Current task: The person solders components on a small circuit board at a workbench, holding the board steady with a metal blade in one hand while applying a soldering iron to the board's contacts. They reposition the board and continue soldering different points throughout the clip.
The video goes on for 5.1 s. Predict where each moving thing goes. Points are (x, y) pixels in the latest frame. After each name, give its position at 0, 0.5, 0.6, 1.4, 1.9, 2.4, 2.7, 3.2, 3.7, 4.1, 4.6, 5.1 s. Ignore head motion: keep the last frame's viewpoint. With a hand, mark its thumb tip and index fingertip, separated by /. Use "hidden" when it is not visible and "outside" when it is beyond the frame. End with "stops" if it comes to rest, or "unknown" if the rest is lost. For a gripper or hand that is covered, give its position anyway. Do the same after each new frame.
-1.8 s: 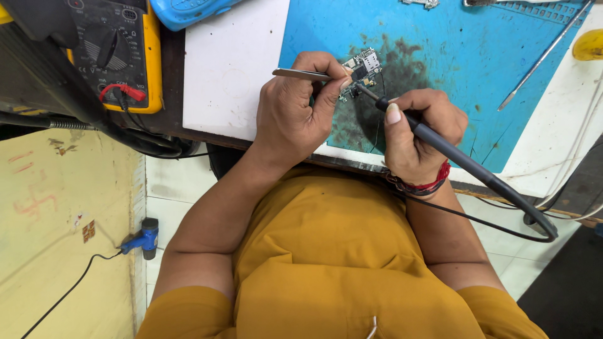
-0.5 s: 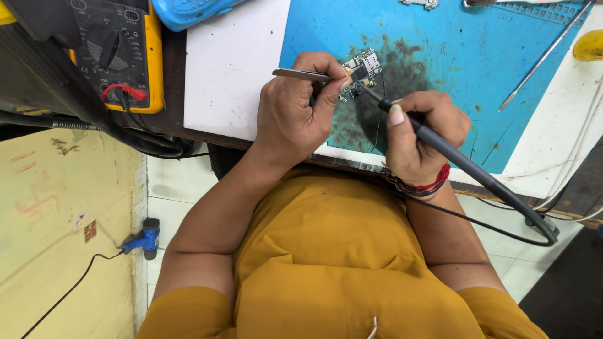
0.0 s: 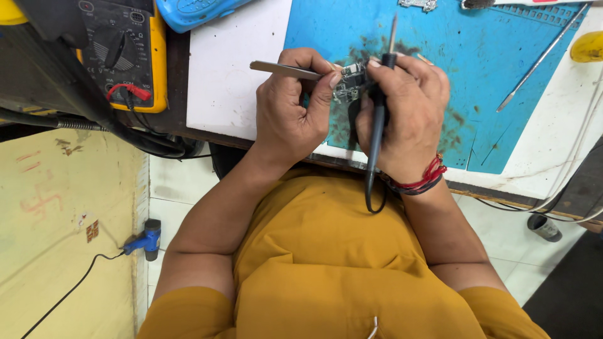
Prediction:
small circuit board: (351, 82) (361, 73) (361, 73) (362, 90) stops
black soldering iron: (380, 111) (404, 114) (407, 112) (399, 109) (415, 116) (420, 138) stops
flat metal blade tool: (286, 71) (284, 70) (288, 71) (300, 67) stops
left hand: (335, 72)/(322, 67) (335, 70)/(323, 66) (337, 70)/(326, 66) (344, 77)/(331, 73) stops
right hand: (368, 98)/(372, 64) (371, 98)/(406, 69) (384, 94)/(411, 67) (384, 85)/(400, 65) (391, 93)/(412, 65) (396, 108)/(395, 116) stops

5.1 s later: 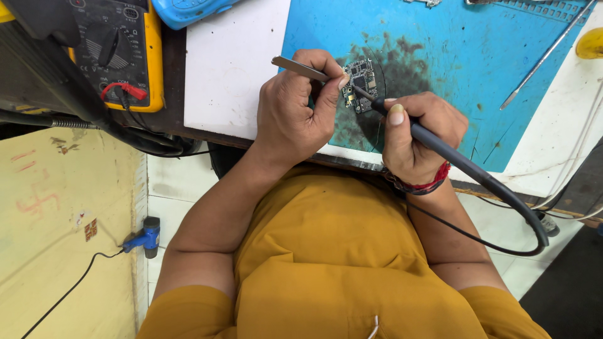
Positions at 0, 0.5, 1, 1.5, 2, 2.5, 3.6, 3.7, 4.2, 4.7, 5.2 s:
black soldering iron: (424, 136) (421, 135) (422, 149) stops
right hand: (396, 104)/(397, 113) (396, 103)/(397, 111) (388, 118)/(398, 115) stops

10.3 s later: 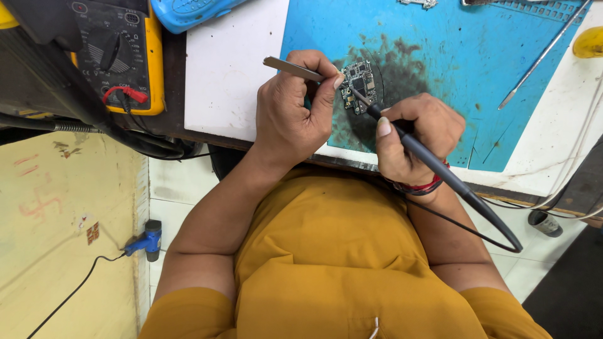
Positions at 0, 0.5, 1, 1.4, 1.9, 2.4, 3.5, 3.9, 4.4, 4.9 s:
small circuit board: (358, 87) (359, 87) (344, 78) (352, 75) stops
black soldering iron: (416, 148) (411, 133) (372, 105) (418, 105) (426, 140) (421, 138) stops
right hand: (385, 115)/(394, 119) (384, 105)/(393, 84) (370, 96)/(358, 67) (391, 90)/(423, 58) (387, 107)/(393, 110) (383, 107)/(389, 110) stops

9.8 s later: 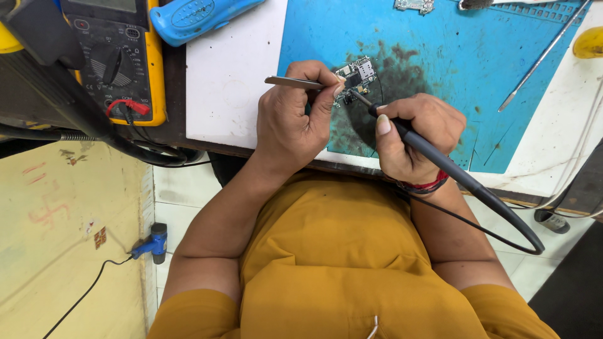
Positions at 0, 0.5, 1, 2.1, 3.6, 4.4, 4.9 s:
small circuit board: (354, 80) (354, 80) (354, 80) (354, 80) (351, 84) (355, 93) (356, 93)
black soldering iron: (419, 143) (419, 143) (419, 143) (418, 143) (383, 112) (389, 137) (430, 138)
right hand: (384, 113)/(390, 115) (383, 114)/(389, 116) (383, 114)/(387, 115) (383, 114)/(388, 116) (361, 103)/(379, 70) (368, 103)/(381, 86) (387, 106)/(391, 105)

